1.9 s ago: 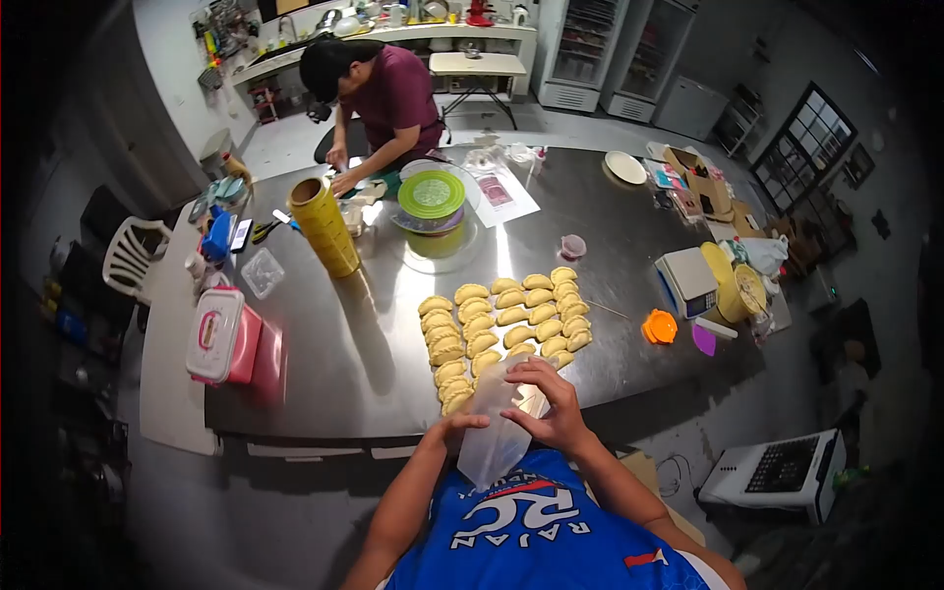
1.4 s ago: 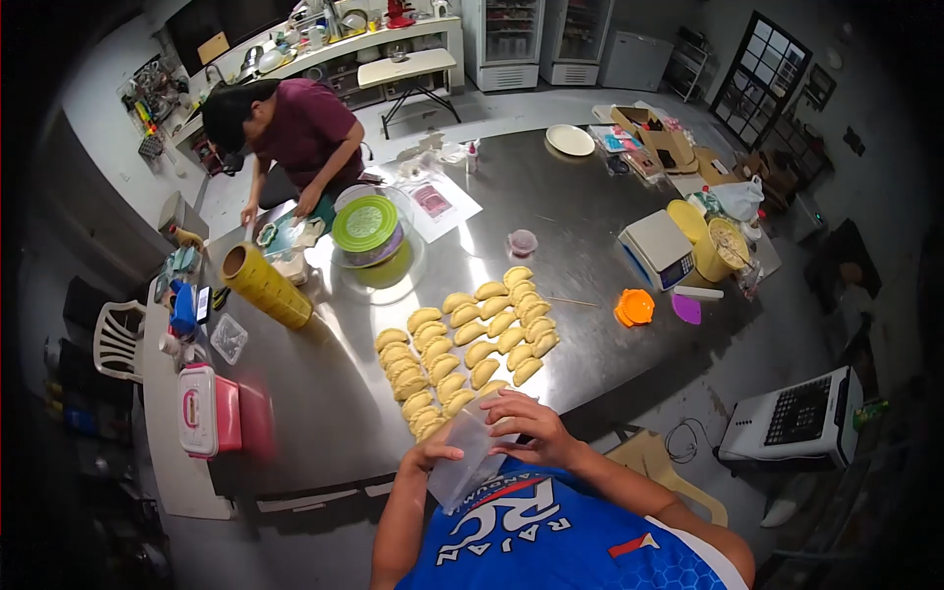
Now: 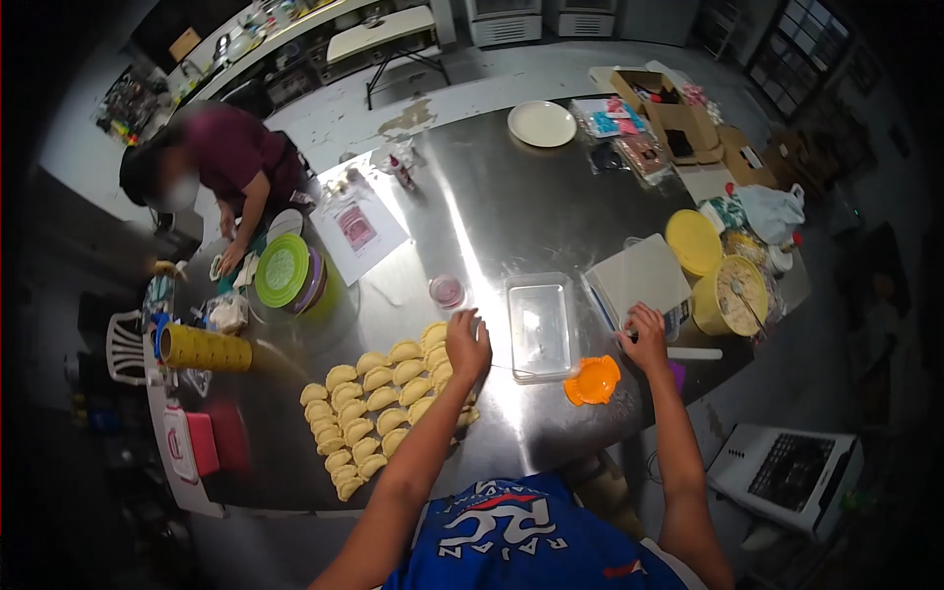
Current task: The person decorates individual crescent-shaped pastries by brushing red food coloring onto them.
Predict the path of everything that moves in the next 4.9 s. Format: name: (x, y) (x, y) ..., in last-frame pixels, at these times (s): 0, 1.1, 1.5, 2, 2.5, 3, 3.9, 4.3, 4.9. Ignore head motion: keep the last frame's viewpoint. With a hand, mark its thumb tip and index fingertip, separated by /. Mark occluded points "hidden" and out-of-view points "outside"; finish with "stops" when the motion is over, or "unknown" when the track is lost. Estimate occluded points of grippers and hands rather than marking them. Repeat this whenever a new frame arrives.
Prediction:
thin wooden stick: (509, 369) hidden hidden hidden hidden hidden (507, 378) (534, 411) (525, 411)
left hand: (482, 324)/(473, 310) (455, 307)/(453, 289) (457, 305)/(454, 290) (425, 260)/(423, 262) (411, 262)/(418, 270) (390, 312)/(375, 301) (461, 427)/(440, 418) (463, 434)/(448, 423) (468, 435)/(460, 424)
right hand: (623, 332)/(630, 328) (454, 292)/(455, 275) (455, 294)/(456, 276) (442, 307)/(456, 278) (444, 320)/(460, 286) (479, 354)/(472, 334) (514, 364)/(512, 362) (540, 393)/(542, 384) (529, 404)/(528, 403)

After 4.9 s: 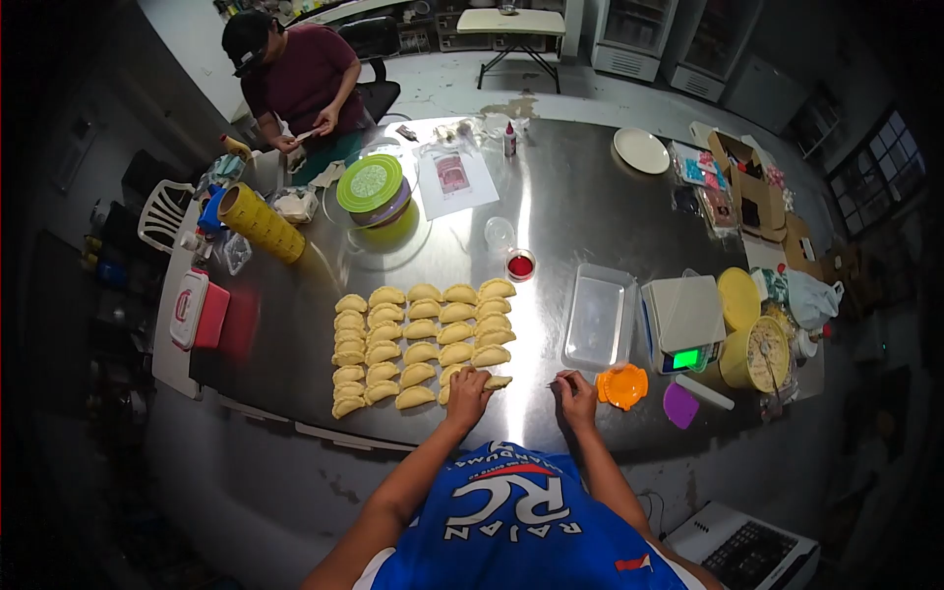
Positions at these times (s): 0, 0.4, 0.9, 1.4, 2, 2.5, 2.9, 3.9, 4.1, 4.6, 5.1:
thin wooden stick: (556, 383) (582, 342) (557, 372) (556, 382) (551, 388) (550, 391) (523, 399) (523, 269) (523, 258) (538, 248) (538, 260)
crescent-shaped pastry: (494, 382) (499, 372) (486, 357) (483, 363) (487, 364) (489, 364) (489, 363) (455, 358) (461, 344) (499, 270) (508, 267)
left hand: (492, 391)/(490, 377) (492, 379)/(496, 365) (458, 354)/(481, 340) (456, 365)/(480, 346) (463, 367)/(484, 345) (470, 370)/(487, 344) (472, 371)/(486, 345) (435, 360)/(449, 346) (440, 342)/(456, 331) (478, 266)/(498, 262) (488, 263)/(503, 258)
right hand: (562, 378)/(561, 377) (582, 343)/(579, 338) (539, 369)/(538, 364) (532, 381)/(533, 375) (529, 380)/(530, 377) (517, 388)/(521, 380) (504, 389)/(510, 383) (522, 252)/(524, 255) (528, 248)/(532, 250) (548, 248)/(551, 247) (548, 256)/(550, 254)

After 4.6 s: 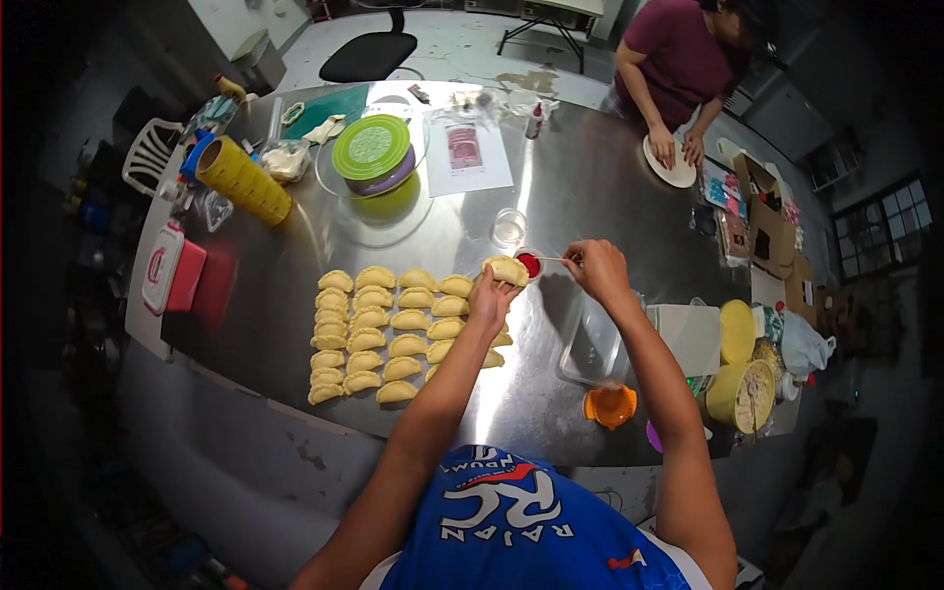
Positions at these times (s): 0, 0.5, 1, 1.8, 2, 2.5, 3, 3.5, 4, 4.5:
thin wooden stick: (556, 258) (555, 274) (554, 287) (656, 436) (645, 451) (639, 454) (632, 451) (630, 445) (589, 269) (540, 254)
crescent-shaped pastry: (506, 270) (518, 271) (521, 285) (611, 349) (611, 352) (600, 362) stops
left hand: (484, 264)/(505, 260) (498, 265)/(514, 260) (502, 276)/(519, 270) (614, 339)/(612, 338) (615, 342)/(610, 340) (602, 350)/(596, 351) (605, 361)/(601, 348) (604, 385)/(607, 366) (441, 416)/(433, 408) (310, 416)/(325, 426)
right hand: (567, 261)/(571, 260) (567, 272)/(569, 269) (570, 281)/(571, 284) (650, 446)/(648, 444) (640, 460)/(637, 458) (634, 461)/(631, 460) (627, 459)/(626, 455) (630, 447)/(630, 438) (576, 268)/(569, 263) (537, 254)/(538, 252)

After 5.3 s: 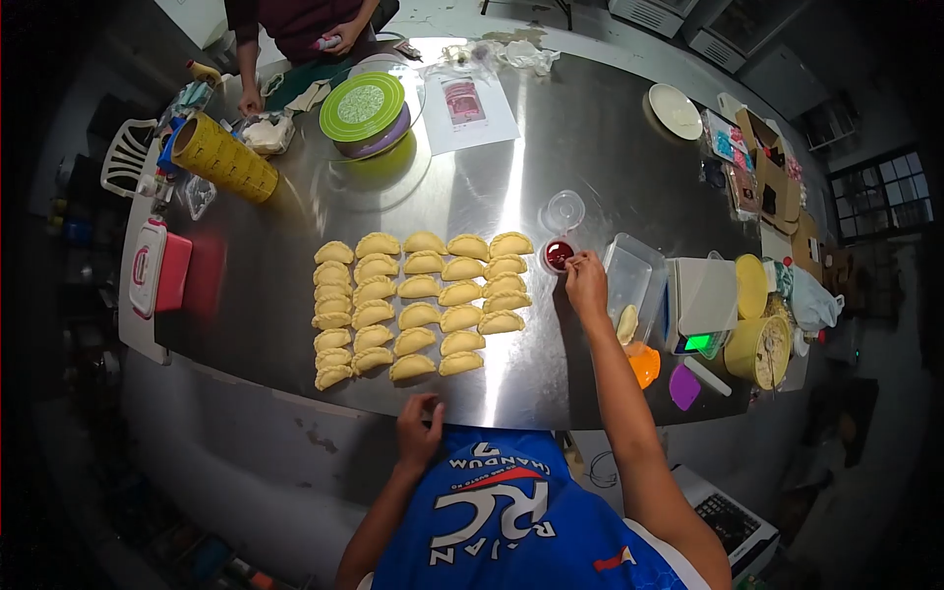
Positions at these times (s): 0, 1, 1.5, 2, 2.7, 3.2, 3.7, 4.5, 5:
small lidded cup of red food coloring: (558, 255) (531, 372) (524, 381) (510, 384) (514, 360) (516, 365) (517, 355) stops
thin wooden stick: (575, 258) (541, 390) (546, 386) (529, 387) (558, 339) (540, 322) (550, 351) (559, 312) (547, 303)
left hand: (437, 406)/(429, 397) (525, 402)/(522, 355) (527, 399)/(520, 367) (514, 403)/(506, 370) (519, 376)/(508, 345) (517, 383)/(513, 351) (519, 374)/(512, 337) stops
right hand: (570, 263)/(570, 262) (535, 390)/(535, 387) (538, 389)/(541, 386) (533, 388)/(531, 384) (559, 336)/(554, 337) (533, 320)/(533, 321) (551, 347)/(548, 348) (565, 307)/(560, 308) (543, 299)/(542, 300)

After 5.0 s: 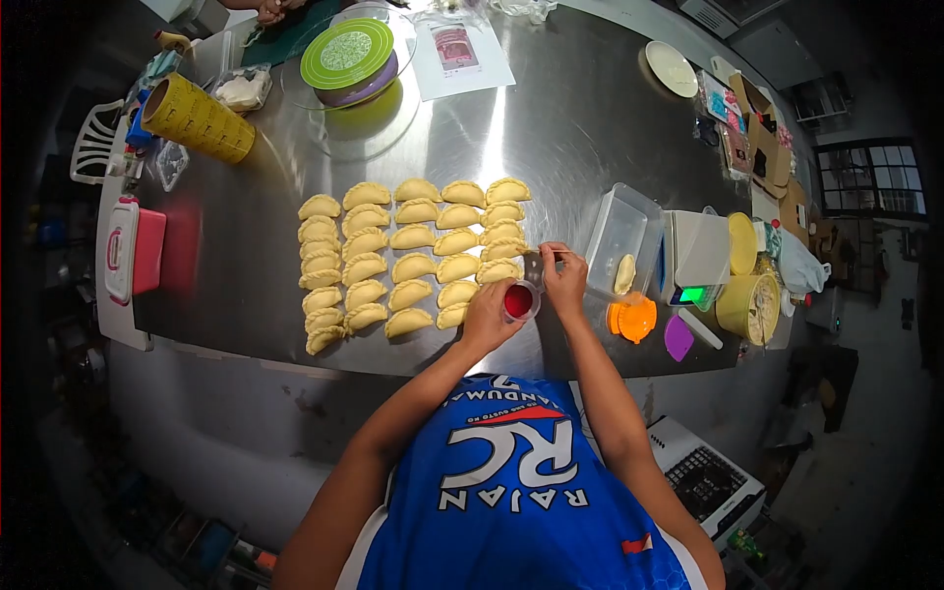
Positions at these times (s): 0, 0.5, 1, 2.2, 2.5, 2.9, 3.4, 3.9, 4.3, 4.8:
small lidded cup of red food coloring: (518, 301) (519, 292) (521, 283) (521, 275) (521, 268) (520, 268) (519, 270) (520, 262) (520, 256) (524, 266)
thin wooden stick: (549, 251) (557, 285) (564, 255) (555, 265) (558, 255) (553, 203) (543, 206) (553, 254) (568, 206) (543, 175)
left hand: (521, 318)/(514, 281) (527, 310)/(516, 274) (529, 299)/(515, 263) (527, 292)/(517, 255) stops
right hand: (545, 246)/(543, 248) (560, 282)/(557, 282) (567, 253)/(563, 254) (556, 263)/(555, 264) (559, 249)/(557, 251) (551, 196)/(548, 200) (542, 202)/(539, 204) (549, 253)/(548, 253) (575, 198)/(567, 205) (545, 162)/(545, 166)

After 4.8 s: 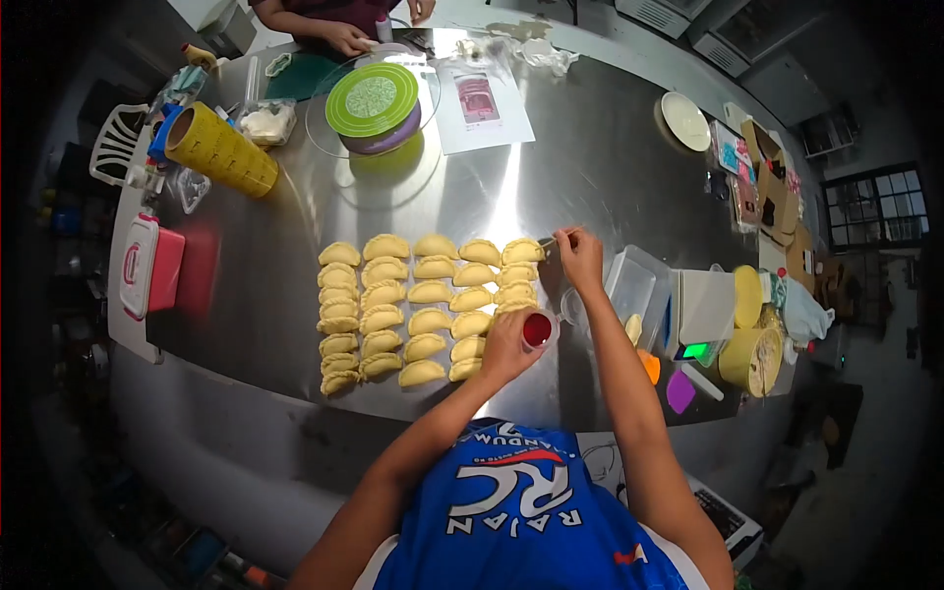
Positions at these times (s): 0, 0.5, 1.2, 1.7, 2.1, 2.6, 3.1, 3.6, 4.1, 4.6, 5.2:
small lidded cup of red food coloring: (535, 329) (525, 333) (497, 405) (468, 410) (465, 410) (481, 403) (477, 397) (475, 400) (480, 390) stops
thin wooden stick: (558, 239) (575, 267) (520, 403) (509, 372) (503, 365) (497, 401) (518, 341) (510, 333) (505, 383) (527, 310) (507, 301)
left hand: (543, 345)/(535, 312) (534, 349)/(522, 315) (501, 419)/(494, 390) (476, 422)/(468, 397) (474, 423)/(464, 397) (486, 417)/(479, 387) (485, 409)/(475, 381) (483, 415)/(473, 387) (487, 405)/(477, 373) stops
right hand: (560, 227)/(560, 230) (577, 263)/(574, 265) (519, 404)/(519, 401) (511, 367)/(509, 366) (501, 363)/(502, 362) (496, 402)/(499, 400) (512, 341)/(511, 344) (502, 336)/(505, 338) (501, 384)/(504, 383) (524, 309)/(519, 313) (503, 303)/(507, 305)

